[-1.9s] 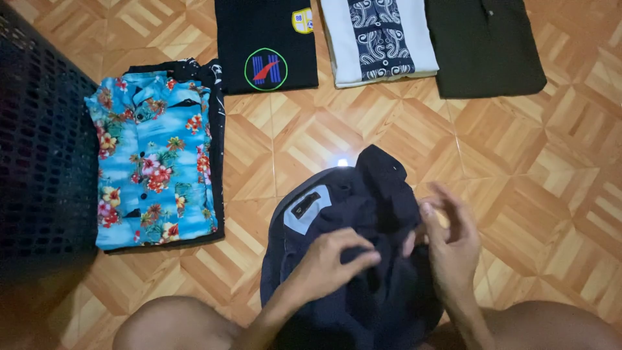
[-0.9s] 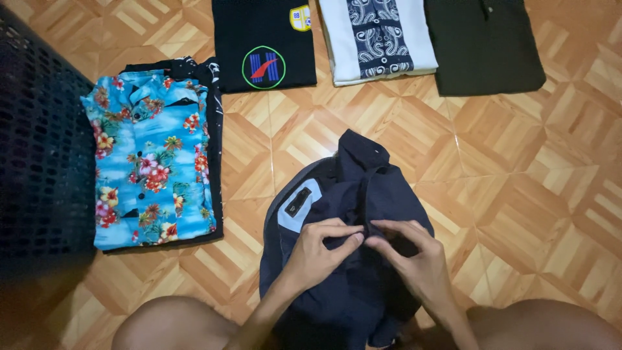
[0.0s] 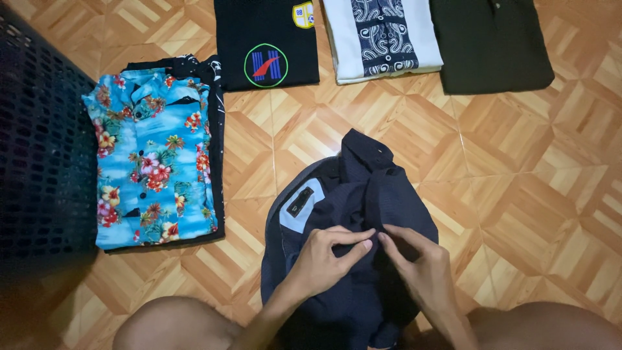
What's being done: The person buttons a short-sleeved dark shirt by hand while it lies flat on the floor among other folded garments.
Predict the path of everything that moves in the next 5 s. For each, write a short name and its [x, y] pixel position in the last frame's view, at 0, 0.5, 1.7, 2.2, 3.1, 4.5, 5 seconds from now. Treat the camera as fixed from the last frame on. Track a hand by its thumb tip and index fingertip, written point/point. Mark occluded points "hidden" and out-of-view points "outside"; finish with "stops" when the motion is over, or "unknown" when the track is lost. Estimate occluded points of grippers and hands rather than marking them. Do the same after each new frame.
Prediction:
left hand: [370, 243]/[374, 231] [367, 239]/[371, 233] [368, 236]/[372, 226] [369, 239]/[366, 226] [368, 237]/[363, 209] [348, 216]/[347, 226] [361, 233]/[362, 237]
right hand: [381, 240]/[380, 231] [389, 234]/[388, 227] [380, 232]/[378, 230] [376, 231]/[373, 227] [367, 238]/[363, 235] [373, 254]/[420, 209] [442, 218]/[441, 204]

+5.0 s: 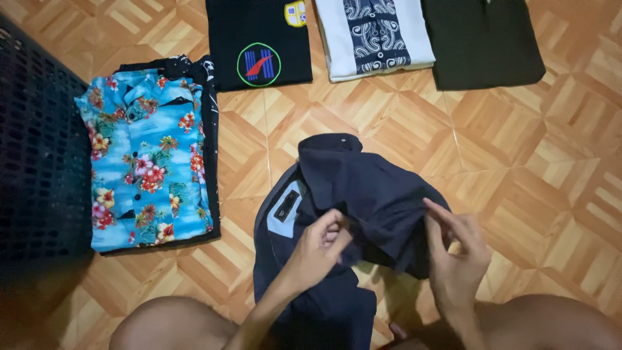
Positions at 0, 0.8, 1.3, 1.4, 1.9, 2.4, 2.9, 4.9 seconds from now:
dark navy short-sleeved button shirt: [345, 238] [345, 239] [343, 239] [343, 238] [346, 239] [344, 239] [343, 238] [337, 84]
left hand: [352, 231]/[353, 235] [358, 233]/[361, 240] [368, 241]/[369, 243] [369, 239]/[371, 240] [348, 216]/[350, 221] [368, 234]/[365, 223] [352, 222]/[352, 216] unknown
right hand: [430, 215]/[429, 200] [391, 227]/[386, 225] [394, 228]/[392, 220] [398, 223]/[398, 218] [374, 233]/[373, 238] [373, 231]/[371, 232] [389, 218]/[393, 206] unknown

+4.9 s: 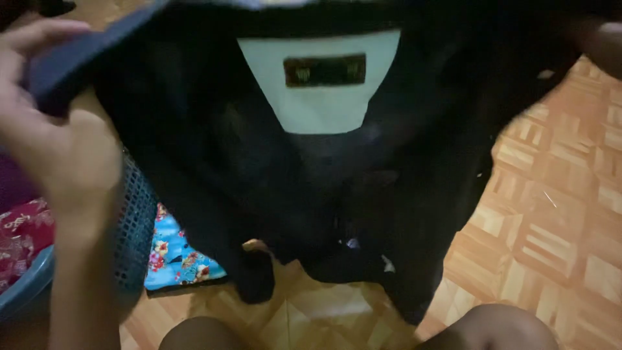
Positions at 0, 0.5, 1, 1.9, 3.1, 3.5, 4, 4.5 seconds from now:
dark navy short-sleeved button shirt: [316, 160] [326, 220] [354, 299] [355, 309] [355, 315] [355, 314] [355, 307] [379, 320]
left hand: [92, 67]/[77, 27] [103, 150]/[99, 138] [137, 230]/[135, 219] [355, 335]/[348, 330] [339, 306]/[333, 315] [309, 272]/[314, 267] [321, 260]/[308, 254] [371, 271]/[360, 239]

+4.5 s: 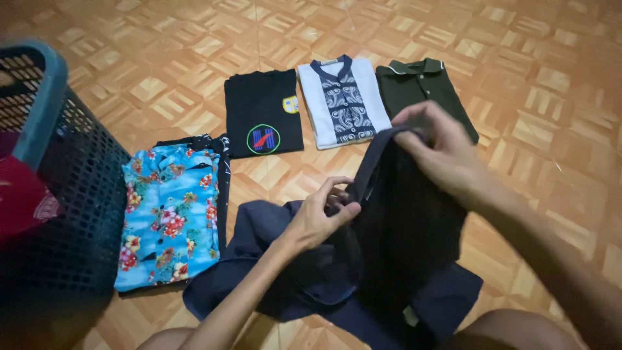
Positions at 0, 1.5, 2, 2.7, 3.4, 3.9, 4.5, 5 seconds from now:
dark navy short-sleeved button shirt: [364, 253] [330, 249] [348, 267] [346, 273] [342, 289] stops
left hand: [359, 210]/[349, 182] [71, 218]/[102, 215] [318, 219]/[317, 233] [324, 256]/[316, 250] [320, 281]/[322, 260] [323, 306]/[316, 296] [324, 307]/[322, 283] [326, 309]/[323, 286]
right hand: [396, 135]/[396, 116] [607, 62]/[608, 72] [374, 231]/[376, 234] [367, 245]/[365, 246] [374, 283]/[368, 266] [377, 314]/[391, 333] [373, 309]/[390, 331] [370, 300]/[370, 302]

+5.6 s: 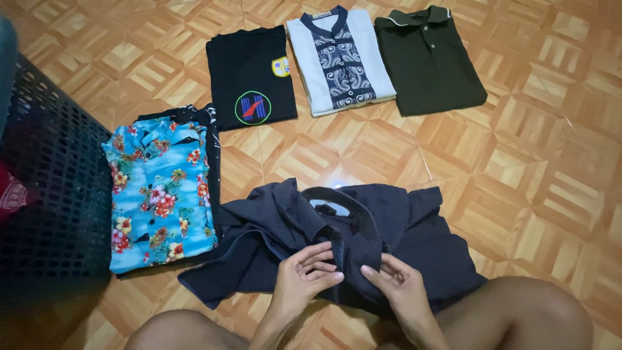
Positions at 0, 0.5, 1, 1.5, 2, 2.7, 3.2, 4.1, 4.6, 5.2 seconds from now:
left hand: [342, 279]/[331, 246] [334, 283]/[326, 265] [341, 282]/[335, 280] [341, 277]/[342, 270] [342, 275]/[342, 272] [336, 275]/[337, 271] [338, 276]/[339, 271] [334, 272]/[334, 268] stops
right hand: [363, 271]/[366, 255] [345, 287]/[349, 291] [346, 287]/[348, 290] [346, 282]/[349, 278] [349, 278]/[350, 275] [339, 284]/[343, 279] [345, 281]/[347, 274] [344, 277]/[342, 271] [338, 284]/[345, 284] [341, 273]/[345, 268]

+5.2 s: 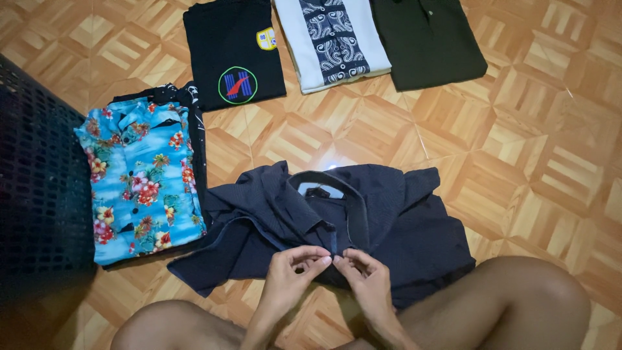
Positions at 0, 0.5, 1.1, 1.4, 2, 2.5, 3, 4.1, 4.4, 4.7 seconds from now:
right hand: [336, 260]/[339, 255] [343, 259]/[346, 256] [340, 260]/[340, 262] [339, 262]/[340, 259] [349, 257]/[352, 252] [337, 257]/[339, 251] [338, 256]/[337, 255] [334, 262]/[335, 262] [339, 256]/[342, 258] [338, 258]/[338, 256]

